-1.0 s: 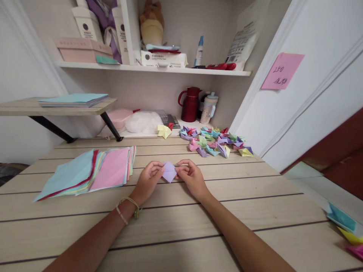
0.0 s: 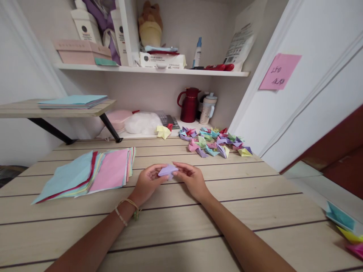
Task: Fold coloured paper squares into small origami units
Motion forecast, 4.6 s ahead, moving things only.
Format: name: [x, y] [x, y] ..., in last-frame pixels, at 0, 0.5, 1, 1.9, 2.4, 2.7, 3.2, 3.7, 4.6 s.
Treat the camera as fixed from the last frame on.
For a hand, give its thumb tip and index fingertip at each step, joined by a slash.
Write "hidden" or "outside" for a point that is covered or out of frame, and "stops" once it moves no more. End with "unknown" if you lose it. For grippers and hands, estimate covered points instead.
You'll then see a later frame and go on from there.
purple origami paper: [168, 171] [167, 171] [167, 173] [170, 172] [171, 175] [168, 174] [168, 175] [167, 178] [169, 175]
left hand: [168, 177]/[167, 167] [166, 177]/[166, 171] [165, 172]/[168, 170] [166, 174]/[166, 169] [173, 182]/[168, 169] [165, 177]/[167, 174] [166, 175]/[168, 175] [166, 175]/[168, 177] [167, 175]/[170, 171]
right hand: [174, 175]/[172, 165] [174, 176]/[172, 169] [174, 177]/[170, 173] [177, 175]/[176, 173] [176, 176]/[173, 174] [174, 177]/[170, 173] [173, 177]/[170, 172] [173, 178]/[171, 176] [173, 177]/[172, 177]

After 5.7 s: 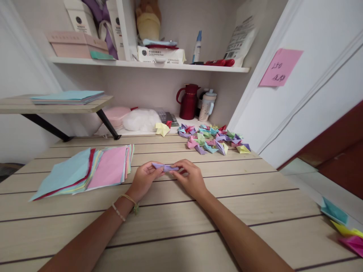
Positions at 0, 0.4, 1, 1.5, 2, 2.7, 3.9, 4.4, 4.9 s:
light blue paper square: [65, 173] [65, 173] [65, 173] [65, 173] [65, 173] [65, 173] [51, 186] [172, 144] [170, 168]
left hand: [164, 170]/[164, 167] [164, 169]/[163, 167] [164, 170]/[162, 159] [164, 169]/[163, 163] [165, 170]/[166, 164] [155, 161]/[157, 158] [160, 167]/[156, 158] [154, 160]/[148, 152] [164, 175]/[162, 158]
right hand: [173, 172]/[171, 168] [173, 172]/[173, 169] [175, 171]/[175, 160] [172, 175]/[170, 169] [172, 175]/[170, 164] [197, 157]/[204, 143] [73, 186]/[81, 186] [190, 153]/[189, 147] [181, 176]/[182, 173]

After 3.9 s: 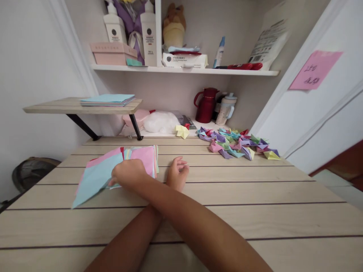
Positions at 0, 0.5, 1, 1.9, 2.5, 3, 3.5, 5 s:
light blue paper square: [98, 178] [209, 144] [209, 168] [198, 165] [195, 163] [198, 162] [202, 170] [207, 165]
left hand: [189, 168]/[184, 158] [186, 160]/[176, 152] [198, 175]/[192, 159] [189, 163]/[177, 155] [196, 169]/[179, 152] [196, 169]/[176, 152] [201, 174]/[202, 170] [197, 169]/[198, 171]
right hand: [112, 180]/[118, 180] [225, 155]/[222, 149] [218, 177]/[218, 175] [208, 184]/[201, 167] [208, 178]/[202, 174] [209, 171]/[204, 168] [210, 171]/[207, 167] [210, 171]/[213, 174]

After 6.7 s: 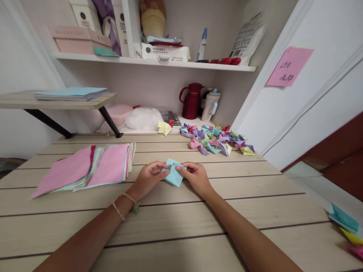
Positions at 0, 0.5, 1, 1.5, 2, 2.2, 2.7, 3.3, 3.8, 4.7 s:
light blue paper square: [174, 172] [173, 170] [173, 170] [171, 167] [169, 168] [168, 169] [168, 167] [172, 172] [172, 166] [171, 172]
left hand: [169, 174]/[169, 169] [167, 171]/[166, 166] [166, 170]/[164, 166] [168, 175]/[166, 163] [167, 174]/[166, 164] [166, 169]/[165, 169] [166, 168]/[167, 165] [169, 175]/[170, 162] [168, 171]/[166, 167] [168, 172]/[166, 168]
right hand: [178, 169]/[177, 170] [182, 165]/[183, 163] [178, 168]/[178, 164] [177, 170]/[175, 161] [174, 174]/[173, 164] [175, 171]/[174, 168] [174, 174]/[172, 167] [179, 171]/[174, 164] [181, 168]/[176, 167] [178, 168]/[177, 167]

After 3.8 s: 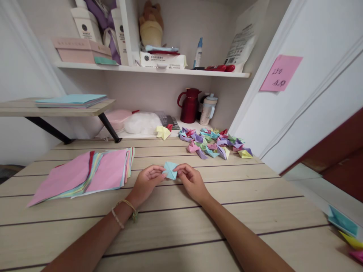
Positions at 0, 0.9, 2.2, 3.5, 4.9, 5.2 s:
light blue paper square: [170, 171] [170, 177] [170, 178] [166, 184] [163, 171] [164, 168]
left hand: [166, 176]/[165, 172] [167, 178]/[165, 173] [166, 178]/[170, 173] [165, 175]/[166, 179] [166, 176]/[162, 163] [165, 174]/[161, 162]
right hand: [179, 173]/[175, 172] [176, 173]/[176, 172] [173, 181]/[168, 173] [172, 184]/[170, 182] [174, 176]/[172, 173] [176, 174]/[172, 172]

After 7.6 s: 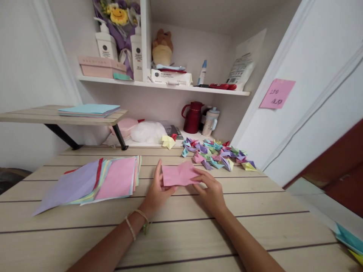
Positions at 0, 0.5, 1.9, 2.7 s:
left hand: [176, 188]/[163, 164] [175, 184]/[172, 178] [172, 177]/[169, 174] [169, 177]/[158, 164]
right hand: [197, 182]/[193, 181] [194, 180]/[191, 177] [193, 179]/[200, 159] [188, 188]/[181, 177]

